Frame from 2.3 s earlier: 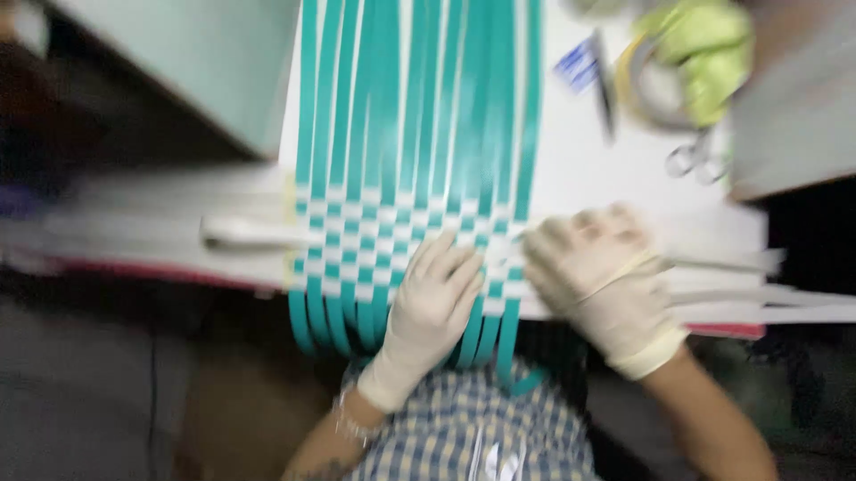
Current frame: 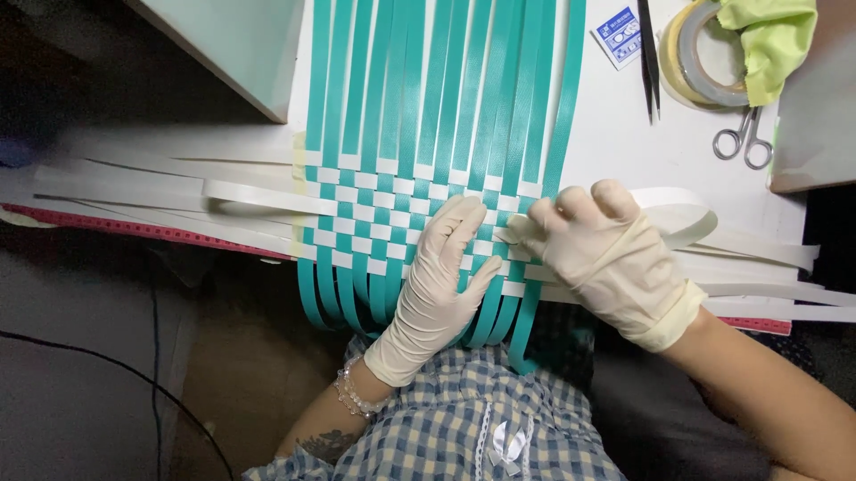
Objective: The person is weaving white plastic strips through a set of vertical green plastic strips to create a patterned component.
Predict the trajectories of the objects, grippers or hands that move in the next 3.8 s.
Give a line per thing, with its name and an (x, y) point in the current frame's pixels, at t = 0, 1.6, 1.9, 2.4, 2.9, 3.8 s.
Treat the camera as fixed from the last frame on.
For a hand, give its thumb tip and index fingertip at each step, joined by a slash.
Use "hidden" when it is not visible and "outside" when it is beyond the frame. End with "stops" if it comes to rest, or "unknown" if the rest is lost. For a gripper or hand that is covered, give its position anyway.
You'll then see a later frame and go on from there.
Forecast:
white plastic strip: (675, 207) (719, 260) (751, 274) (710, 242) stops
left hand: (496, 256)/(482, 210) (507, 258)/(496, 211) (503, 265)/(498, 224) (505, 271)/(500, 231) (469, 292)/(476, 260) (273, 282)/(275, 275)
right hand: (535, 221)/(557, 229) outside outside outside (463, 303)/(480, 246) (455, 300)/(461, 239)

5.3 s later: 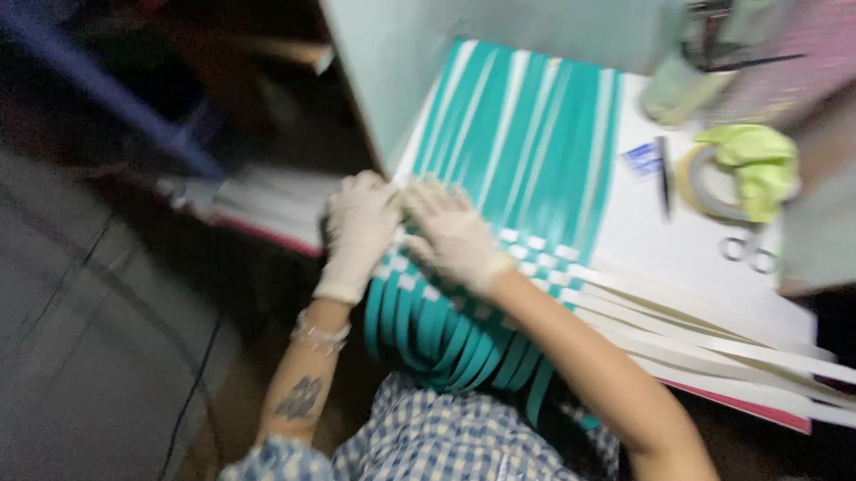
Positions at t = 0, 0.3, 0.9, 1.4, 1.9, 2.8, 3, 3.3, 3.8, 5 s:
piece of yellowish masking tape: (396, 233) (396, 233) (400, 204) (395, 207) (376, 208) (388, 207) (382, 234) (387, 223) (388, 231) (348, 292)
left hand: (400, 204)/(397, 195) (404, 203)/(396, 193) (396, 193)/(388, 198) (395, 194)/(387, 196) (375, 202)/(371, 202) (367, 254)/(358, 235) (373, 236)/(365, 235) (383, 236)/(375, 241) (383, 231)/(377, 226) (316, 317)/(326, 306)

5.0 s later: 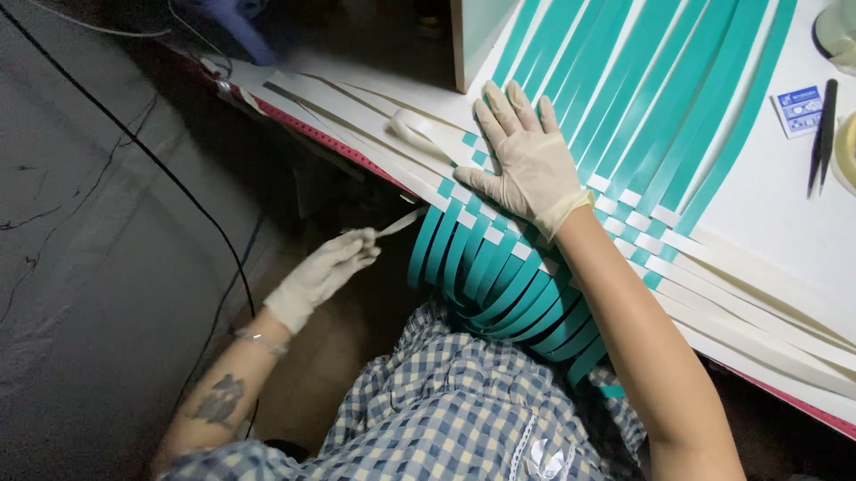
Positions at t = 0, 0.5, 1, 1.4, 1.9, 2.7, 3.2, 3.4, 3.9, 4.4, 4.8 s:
white plastic strip: (417, 132) (417, 132) (417, 132) (417, 132) (417, 132) (417, 132) (417, 132) (455, 158) (453, 160) (466, 168) (431, 144)
piece of yellowish masking tape: (397, 224) (376, 206) (355, 188) (356, 200) (351, 177) (372, 179) (346, 127) stops
left hand: (360, 246)/(372, 235) (369, 273)/(354, 258) (338, 176)/(327, 169) (335, 166)/(313, 151) (338, 154)/(297, 140) (341, 153)/(346, 143) (441, 180)/(457, 141) (454, 175)/(469, 138) (447, 173)/(458, 135) (482, 167)/(476, 161) (438, 132)/(432, 138)

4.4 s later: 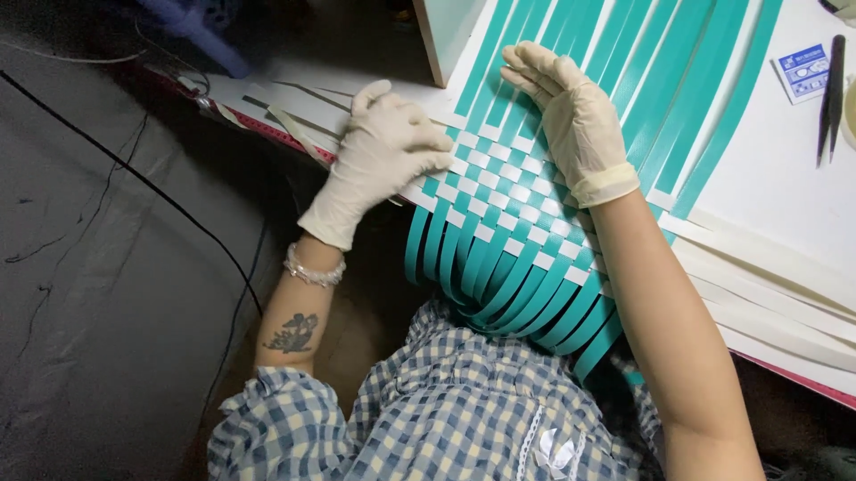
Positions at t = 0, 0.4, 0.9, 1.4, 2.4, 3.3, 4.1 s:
white plastic strip: (447, 160) (408, 140) (426, 143) (438, 160) (444, 161) (444, 151) (443, 171)
left hand: (457, 160)/(451, 155) (407, 130)/(401, 136) (426, 138)/(423, 139) (430, 152)/(434, 153) (441, 148)/(447, 150) (460, 134)/(455, 124) (468, 164)/(458, 159)
right hand: (564, 57)/(525, 46) (551, 57)/(524, 41) (544, 62)/(522, 43) (543, 62)/(521, 46) (541, 67)/(521, 50) (542, 72)/(517, 49) (545, 75)/(520, 50)

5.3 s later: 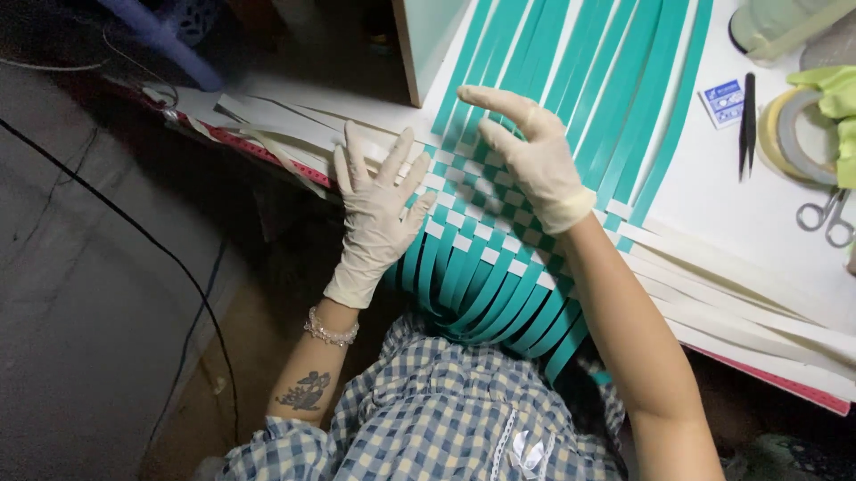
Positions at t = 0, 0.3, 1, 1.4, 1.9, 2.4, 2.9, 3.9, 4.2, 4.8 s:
white plastic strip: (425, 179) (425, 180) (422, 170) (396, 163) (402, 157) (388, 158) (392, 161) (500, 209) (530, 216) (500, 203)
left hand: (434, 196)/(431, 155) (438, 198)/(421, 145) (426, 179)/(400, 149) (422, 169)/(382, 138) (418, 171)/(387, 144) (489, 231)/(480, 148) (486, 230)/(485, 161) (482, 226)/(480, 160) (483, 226)/(479, 160) (474, 212)/(440, 127)
right hand: (481, 125)/(461, 93) (463, 213)/(460, 165) (475, 210)/(470, 184) (476, 206)/(468, 190) (461, 195)/(460, 185) (457, 196)/(464, 188) (489, 202)/(492, 203) (566, 191)/(555, 207) (633, 216)/(610, 233) (621, 211)/(613, 223)

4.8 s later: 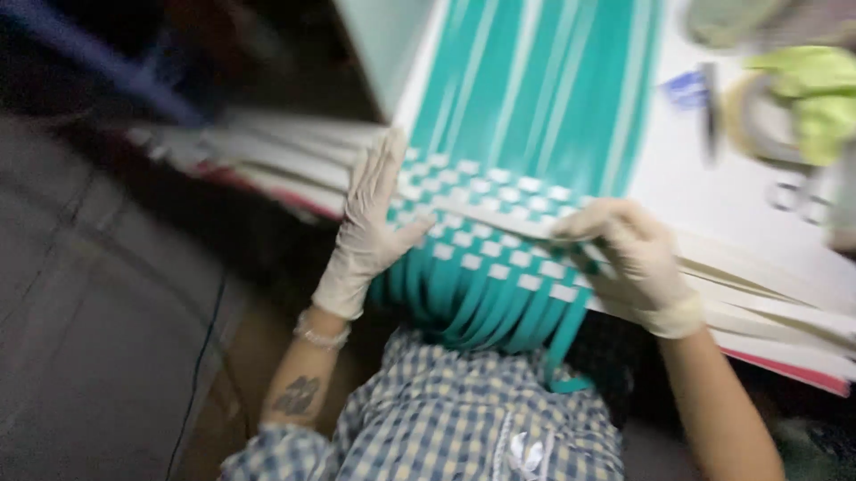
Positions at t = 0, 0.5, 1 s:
white plastic strip: (468, 212) (445, 203) (450, 203)
left hand: (443, 223)/(401, 145) (405, 232)/(385, 173) (414, 233)/(394, 183)
right hand: (585, 212)/(580, 223) (581, 237)/(582, 212) (547, 234)/(564, 208)

